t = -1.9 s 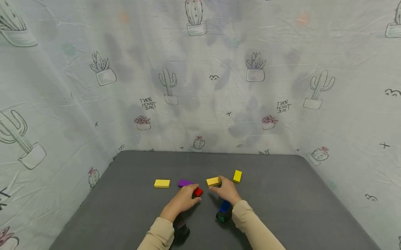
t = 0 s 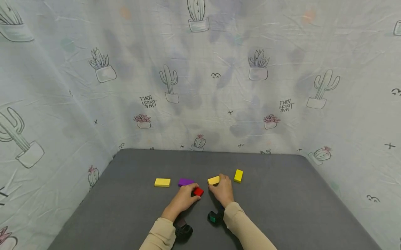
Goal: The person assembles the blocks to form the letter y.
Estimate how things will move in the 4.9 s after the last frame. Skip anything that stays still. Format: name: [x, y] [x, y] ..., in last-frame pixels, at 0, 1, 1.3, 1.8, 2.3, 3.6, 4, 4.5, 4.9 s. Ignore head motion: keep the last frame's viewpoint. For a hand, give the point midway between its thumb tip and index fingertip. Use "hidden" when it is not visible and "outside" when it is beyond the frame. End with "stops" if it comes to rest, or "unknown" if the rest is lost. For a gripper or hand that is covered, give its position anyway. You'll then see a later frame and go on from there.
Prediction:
light yellow rectangular block: [214, 181] [216, 177] [218, 175] [226, 174] [233, 179] [236, 186] stops
small red block: [199, 192] [197, 189] [198, 187] [201, 186] [204, 185] [209, 189] [210, 189] [211, 189] [217, 188]
left hand: [198, 195] [197, 191] [198, 189] [200, 187] [203, 186] [208, 190] [209, 190] [211, 191] [217, 190]
right hand: [212, 181] [215, 178] [217, 175] [225, 175] [232, 180] [235, 187] stops

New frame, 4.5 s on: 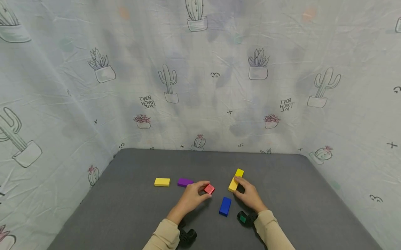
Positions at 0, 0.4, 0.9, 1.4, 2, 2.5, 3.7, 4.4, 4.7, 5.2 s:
small red block: [209, 189] [216, 188] [224, 188] [227, 189] [228, 189] [229, 190] stops
left hand: [209, 191] [215, 189] [224, 190] [227, 190] [229, 192] [229, 193] [229, 195] [225, 205] [224, 208] [224, 209]

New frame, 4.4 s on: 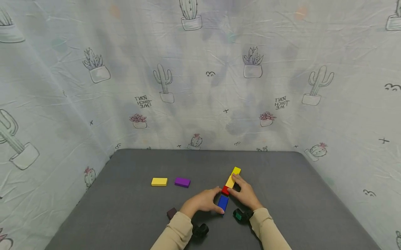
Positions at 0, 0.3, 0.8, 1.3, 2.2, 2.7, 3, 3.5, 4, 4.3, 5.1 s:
blue rectangular block: [223, 203] [223, 204] [223, 204] [222, 204] [218, 200] [216, 192] [214, 187] [211, 184] [212, 181] stops
left hand: [222, 202] [221, 205] [221, 206] [220, 206] [217, 203] [214, 194] [213, 188] [210, 185] [209, 183] stops

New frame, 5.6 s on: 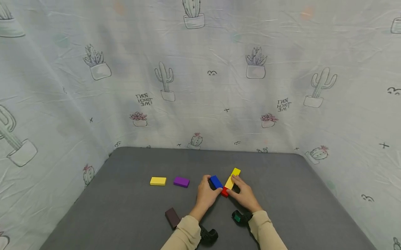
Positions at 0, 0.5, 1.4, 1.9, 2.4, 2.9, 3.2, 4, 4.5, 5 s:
left hand: [215, 184] [214, 183] [215, 182] [213, 183] [214, 185] [214, 186] [214, 186] [211, 183] [207, 181] [197, 180]

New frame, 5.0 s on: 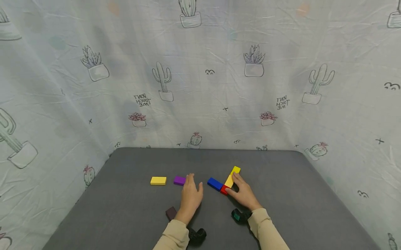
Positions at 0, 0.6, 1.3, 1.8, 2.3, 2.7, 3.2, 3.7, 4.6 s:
purple rectangular block: [180, 181] [180, 181] [180, 181] [183, 181] [184, 179] [186, 175] [192, 172] [195, 170] [203, 174]
left hand: [195, 179] [184, 179] [179, 182] [179, 182] [181, 180] [183, 177] [189, 174] [193, 171] [200, 174]

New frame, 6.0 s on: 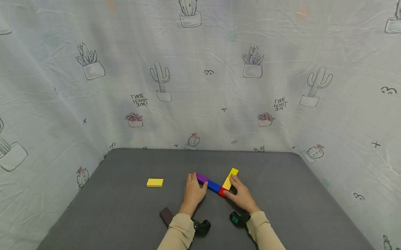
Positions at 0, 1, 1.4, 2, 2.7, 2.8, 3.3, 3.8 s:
left hand: [199, 179] [198, 172] [197, 174] [189, 183] [172, 203] [171, 205] [170, 211] [169, 220]

